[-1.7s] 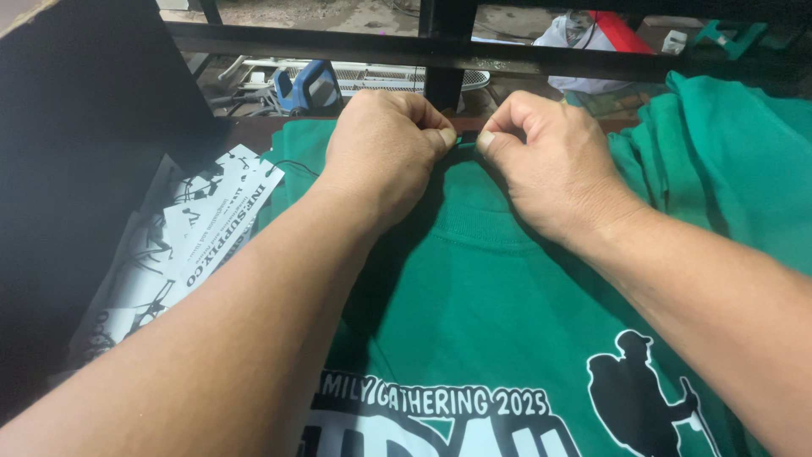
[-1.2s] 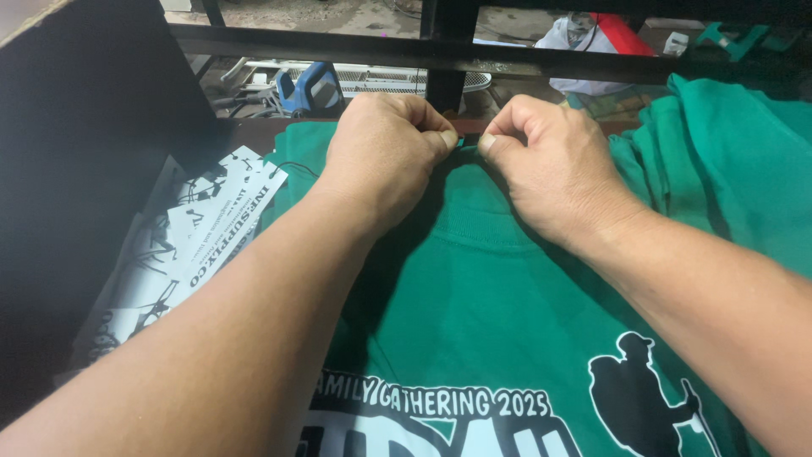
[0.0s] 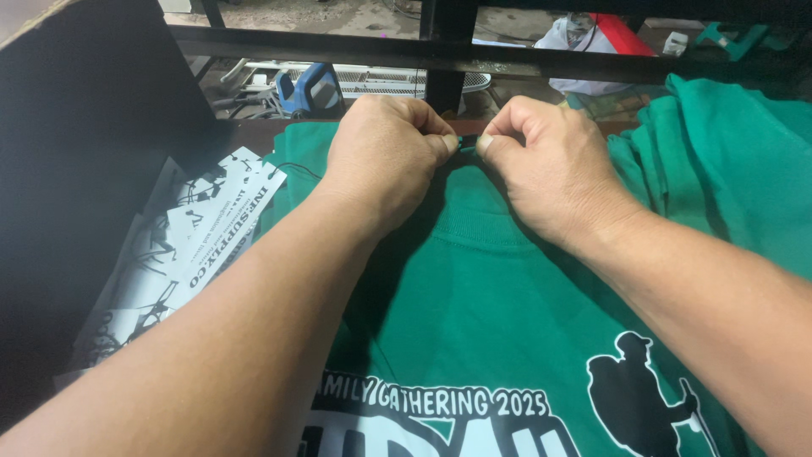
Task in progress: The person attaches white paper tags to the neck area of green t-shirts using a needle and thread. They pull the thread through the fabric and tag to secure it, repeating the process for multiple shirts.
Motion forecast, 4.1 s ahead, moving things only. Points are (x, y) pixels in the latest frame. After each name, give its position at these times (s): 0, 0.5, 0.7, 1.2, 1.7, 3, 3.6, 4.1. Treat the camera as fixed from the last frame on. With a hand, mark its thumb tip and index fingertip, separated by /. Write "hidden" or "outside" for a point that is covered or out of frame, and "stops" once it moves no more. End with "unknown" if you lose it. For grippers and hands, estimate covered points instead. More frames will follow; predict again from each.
left hand: (452, 144)/(452, 149) (452, 143)/(452, 150) (454, 141)/(454, 150) (462, 147)/(460, 151) (429, 145)/(451, 142) (447, 136)/(446, 150) stops
right hand: (488, 140)/(487, 153) (485, 143)/(484, 155) (484, 144)/(484, 154) (482, 147)/(481, 156) (483, 146)/(482, 156) (487, 149)/(483, 150) (480, 156)/(482, 155) (485, 151)/(483, 153)

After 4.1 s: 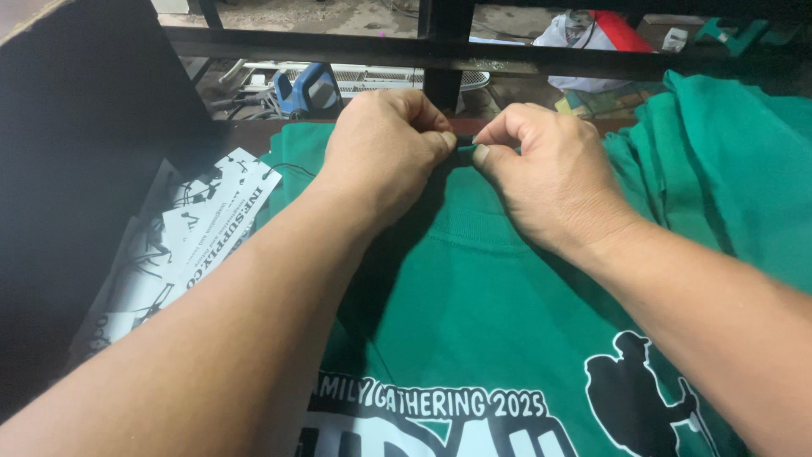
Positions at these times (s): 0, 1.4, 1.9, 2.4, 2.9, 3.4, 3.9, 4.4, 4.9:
left hand: (447, 141)/(444, 146) (450, 135)/(441, 148) (459, 115)/(448, 148) (444, 139)/(455, 150) (428, 101)/(428, 110) (441, 145)/(439, 153) (450, 131)/(442, 146) (451, 126)/(439, 144) (459, 135)/(457, 147)

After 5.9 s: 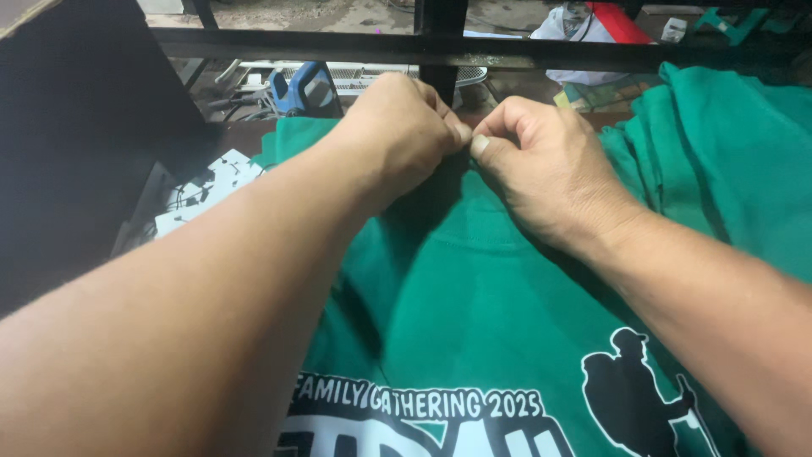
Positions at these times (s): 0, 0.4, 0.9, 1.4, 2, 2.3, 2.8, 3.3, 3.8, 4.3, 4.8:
green printed t-shirt: (478, 322) (476, 324) (476, 325) (477, 324) (474, 323) (474, 323) (474, 323) (474, 323) (504, 339) (509, 323) (488, 331)
white paper tag with black string: (237, 180) (237, 180) (237, 180) (237, 180) (237, 180) (217, 213) (393, 156) (394, 177) (516, 276) (516, 276) (509, 275)
left hand: (459, 137)/(455, 144) (451, 139)/(436, 139) (455, 128)/(443, 141) (458, 133)/(448, 149) (421, 142)/(429, 138) (427, 123)/(409, 114) (417, 154)/(387, 104) outside/(538, 430) outside (346, 440)/(289, 384) outside/(222, 350)
right hand: (483, 146)/(480, 156) (481, 143)/(478, 154) (482, 142)/(478, 153) (474, 129)/(471, 145) (495, 122)/(490, 142) (527, 106)/(532, 122) (660, 105)/(662, 119) (733, 182)/(714, 206) (736, 353)/(702, 327) (632, 410)/(593, 315) (635, 350)/(684, 303)

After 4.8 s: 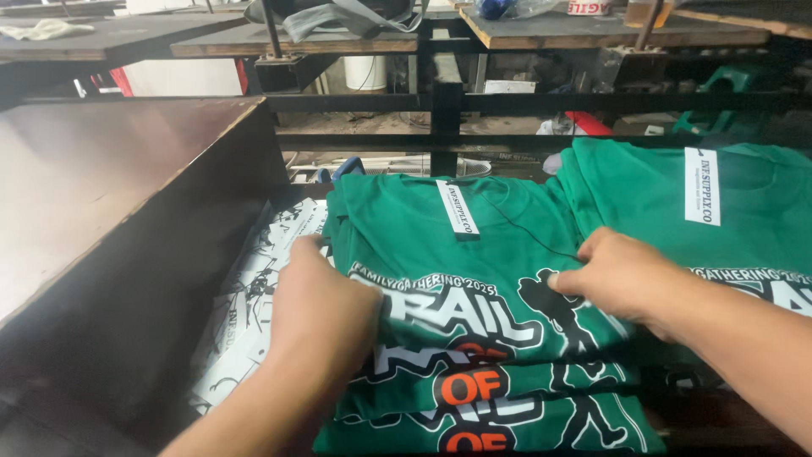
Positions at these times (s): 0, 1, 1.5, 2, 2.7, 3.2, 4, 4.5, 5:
green printed t-shirt: (463, 273) (466, 268) (478, 247) (731, 159) (481, 199) stops
white paper tag: hidden hidden hidden hidden hidden hidden (244, 177) (244, 170) (318, 191)
left hand: (350, 303)/(325, 249) (383, 202)/(387, 226) (382, 214)/(386, 191) (565, 116)/(572, 118) (315, 215)/(327, 193) (304, 267)/(263, 267) (249, 194)/(269, 192) (249, 178)/(268, 182) (275, 211)/(288, 219)
right hand: (544, 272)/(581, 256) (519, 215)/(555, 224) (543, 203)/(539, 170) (799, 114)/(811, 123) (607, 150)/(620, 106) (450, 219)/(441, 212) (283, 235)/(275, 210) (314, 221)/(319, 214) (320, 226)/(312, 217)

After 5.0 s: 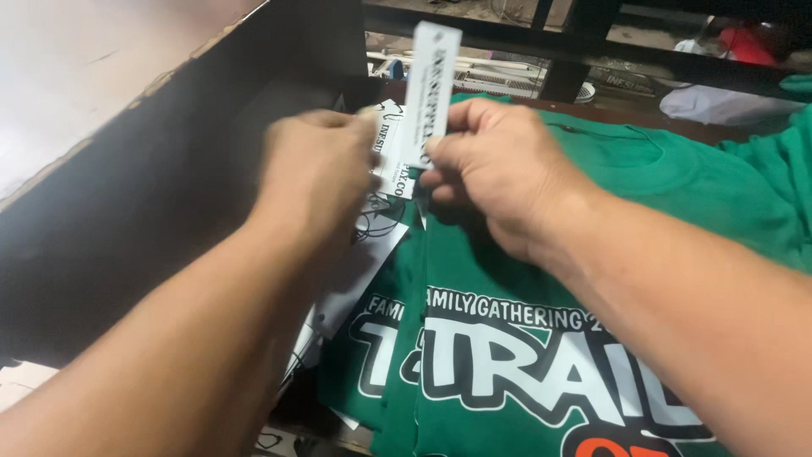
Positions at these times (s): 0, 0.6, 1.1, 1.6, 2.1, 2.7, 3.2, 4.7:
white paper tag: (431, 95) (400, 153) stops
white paper tag with black string: hidden hidden (372, 69) (409, 91) (598, 119) (623, 291) (609, 332) (612, 324)
left hand: (369, 116)/(381, 129) (360, 174)/(342, 165) (353, 82)/(352, 91) (328, 105)/(357, 147) (400, 141)/(399, 117) (534, 107)/(495, 138) (506, 107)/(493, 101) (552, 104)/(552, 117)
right hand: (427, 150)/(419, 134) (424, 149)/(429, 118) (420, 108)/(418, 102) (434, 40)/(410, 32) (566, 69)/(561, 72) (582, 220)/(564, 241) (574, 247)/(529, 217) (588, 119)/(566, 116)

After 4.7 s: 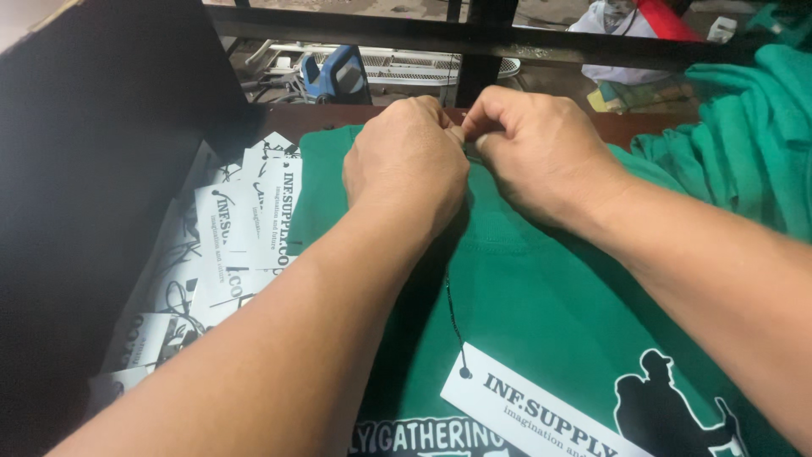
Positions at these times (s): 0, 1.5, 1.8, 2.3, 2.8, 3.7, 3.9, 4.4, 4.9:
right hand: (490, 145)/(467, 141) (479, 126)/(480, 136) (496, 156)/(484, 157) (495, 141)/(481, 147) (476, 141)/(468, 147) (477, 157)/(478, 158) (484, 155)/(476, 136) (487, 150)/(485, 156) (488, 146)/(485, 155)

